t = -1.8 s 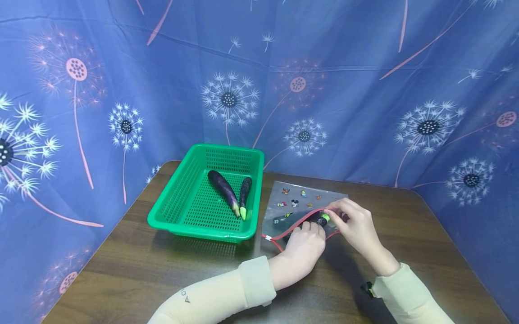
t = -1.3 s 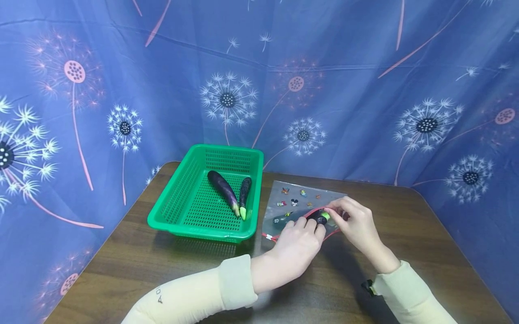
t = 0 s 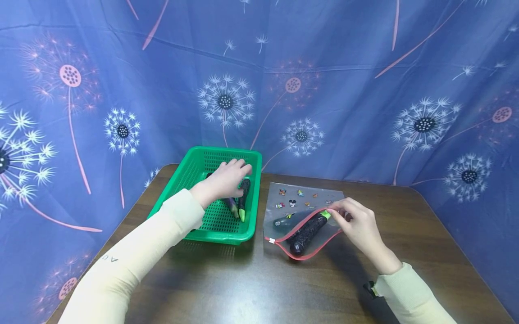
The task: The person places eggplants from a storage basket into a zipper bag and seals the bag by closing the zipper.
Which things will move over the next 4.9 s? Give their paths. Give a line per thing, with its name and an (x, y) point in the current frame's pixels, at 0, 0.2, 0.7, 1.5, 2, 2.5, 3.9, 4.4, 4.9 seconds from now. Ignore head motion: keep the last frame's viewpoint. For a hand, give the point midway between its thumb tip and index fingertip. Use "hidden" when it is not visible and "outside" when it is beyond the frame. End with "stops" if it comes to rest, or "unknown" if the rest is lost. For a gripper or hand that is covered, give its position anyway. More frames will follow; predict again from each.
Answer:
long purple eggplant with pale stem: (225, 196) (225, 196) (225, 196) (224, 193) (224, 195) (226, 194) (232, 186) (254, 197) (270, 210)
left hand: (251, 185) (243, 187) (231, 189) (228, 188) (227, 191) (224, 192) (227, 188) (244, 200) (260, 215)

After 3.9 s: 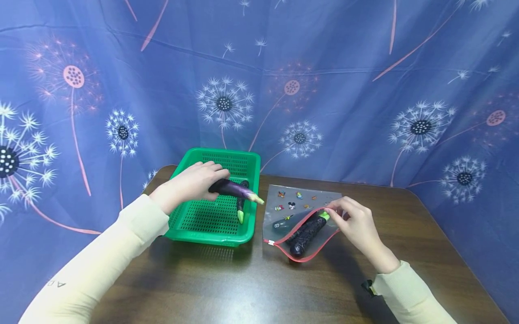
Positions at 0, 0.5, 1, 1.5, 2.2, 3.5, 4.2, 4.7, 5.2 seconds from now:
long purple eggplant with pale stem: (231, 188) (252, 200) (268, 214) (284, 226) (309, 230) (314, 228) (314, 224) stops
left hand: (226, 190) (242, 201) (259, 216) (275, 231) (307, 239) (318, 238) (323, 230) (320, 230) (316, 236)

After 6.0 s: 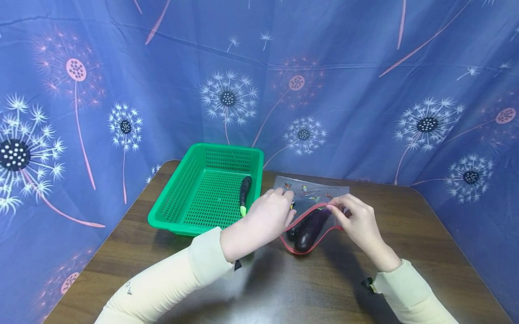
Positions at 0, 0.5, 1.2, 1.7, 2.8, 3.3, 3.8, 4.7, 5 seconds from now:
small dark eggplant with green stem: (244, 193) (244, 193) (244, 193) (247, 191) (234, 177) (237, 163) (242, 157) (275, 195) (288, 214)
left hand: (297, 208) (266, 179) (251, 183) (250, 194) (236, 176) (237, 165) (242, 160) (274, 202) (286, 219)

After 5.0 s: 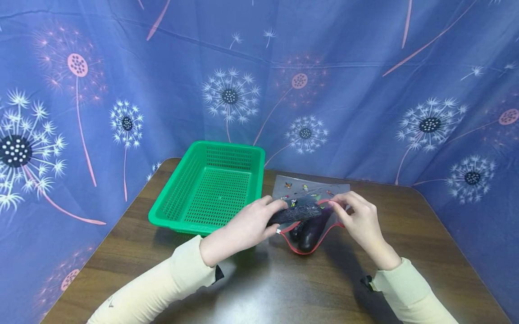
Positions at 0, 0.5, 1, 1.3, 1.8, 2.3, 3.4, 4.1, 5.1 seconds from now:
long purple eggplant with pale stem: (313, 230) (313, 230) (313, 230) (313, 230) (313, 230) (313, 230) (313, 230) (324, 229) (322, 225)
small dark eggplant with green stem: (292, 214) (308, 222) (320, 220) (323, 214) (326, 211) (329, 214) (333, 219) (339, 218) (338, 221)
left hand: (288, 219) (302, 230) (317, 235) (327, 226) (332, 219) (329, 226) (291, 235) (292, 227) (293, 217)
right hand: (338, 204) (337, 204) (337, 204) (336, 204) (336, 205) (337, 204) (349, 205) (358, 206) (336, 230)

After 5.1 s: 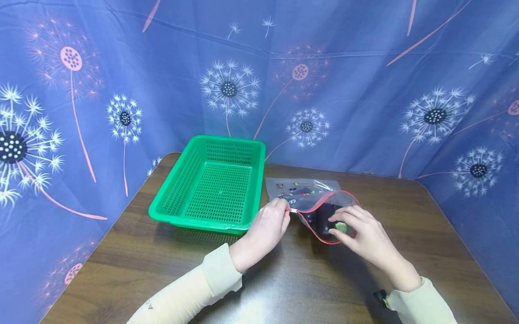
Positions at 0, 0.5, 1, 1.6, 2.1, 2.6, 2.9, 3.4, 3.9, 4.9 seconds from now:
small dark eggplant with green stem: (339, 216) (334, 213) (332, 214) hidden hidden hidden hidden (329, 206) (329, 208) (335, 209)
left hand: (293, 212) (292, 217) (293, 218) (297, 219) (299, 222) (293, 220) (284, 220) (275, 221) (271, 220) (278, 220)
right hand: (337, 226) (326, 233) (318, 224) (300, 219) (308, 222) (318, 224) (327, 226) (348, 230) (364, 233) (385, 240)

